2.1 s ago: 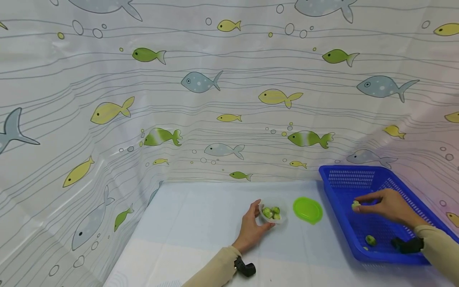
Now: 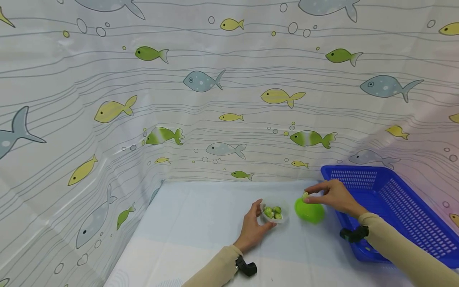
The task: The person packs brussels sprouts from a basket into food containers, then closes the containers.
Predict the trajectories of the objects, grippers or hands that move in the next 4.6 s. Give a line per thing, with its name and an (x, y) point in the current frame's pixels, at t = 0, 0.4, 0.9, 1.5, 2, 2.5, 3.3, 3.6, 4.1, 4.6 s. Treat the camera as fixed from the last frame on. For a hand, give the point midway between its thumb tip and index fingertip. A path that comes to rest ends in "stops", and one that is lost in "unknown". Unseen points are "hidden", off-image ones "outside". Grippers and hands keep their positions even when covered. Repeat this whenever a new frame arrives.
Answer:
pale green brussels sprout: (306, 196) (291, 200) (282, 204) (277, 207) (277, 208) (277, 209) hidden hidden hidden hidden
right hand: (302, 198) (289, 201) (278, 204) (272, 209) (272, 210) (272, 212) (273, 210) (274, 209) (276, 209) (280, 206)

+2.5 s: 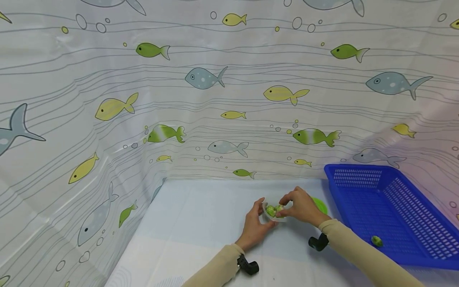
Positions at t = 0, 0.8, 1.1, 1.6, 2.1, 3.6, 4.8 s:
right hand: (275, 211) (275, 209) (277, 208) (278, 208) (282, 206) (366, 205) (375, 240)

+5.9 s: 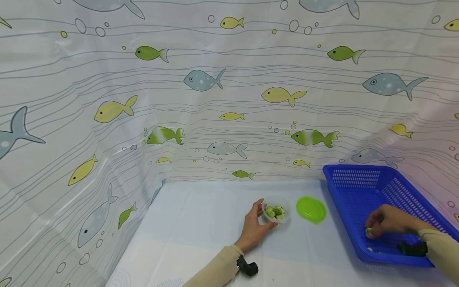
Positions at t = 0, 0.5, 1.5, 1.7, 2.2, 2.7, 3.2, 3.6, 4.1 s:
green brussels sprout: (369, 231) (367, 220) (355, 200) (350, 199) (332, 197) (316, 197) (299, 198) (288, 199) (278, 201)
right hand: (366, 232) (364, 222) (351, 202) (346, 200) (329, 200) (312, 199) (295, 199) (284, 201) (273, 204)

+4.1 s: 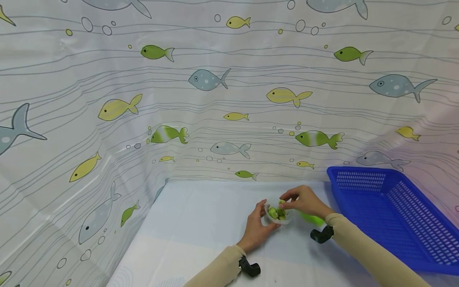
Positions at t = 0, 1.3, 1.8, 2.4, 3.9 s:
right hand: (277, 205) (271, 205) (271, 205) (288, 196) (302, 217)

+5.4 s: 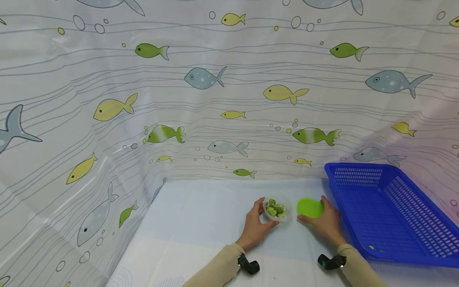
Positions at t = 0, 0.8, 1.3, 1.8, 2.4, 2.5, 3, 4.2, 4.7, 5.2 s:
round green plastic lid: (311, 209) (309, 205) (303, 199) (287, 205) (279, 206) stops
right hand: (308, 208) (306, 204) (299, 197) (282, 202) (273, 204) (272, 204) (275, 203) (280, 204) stops

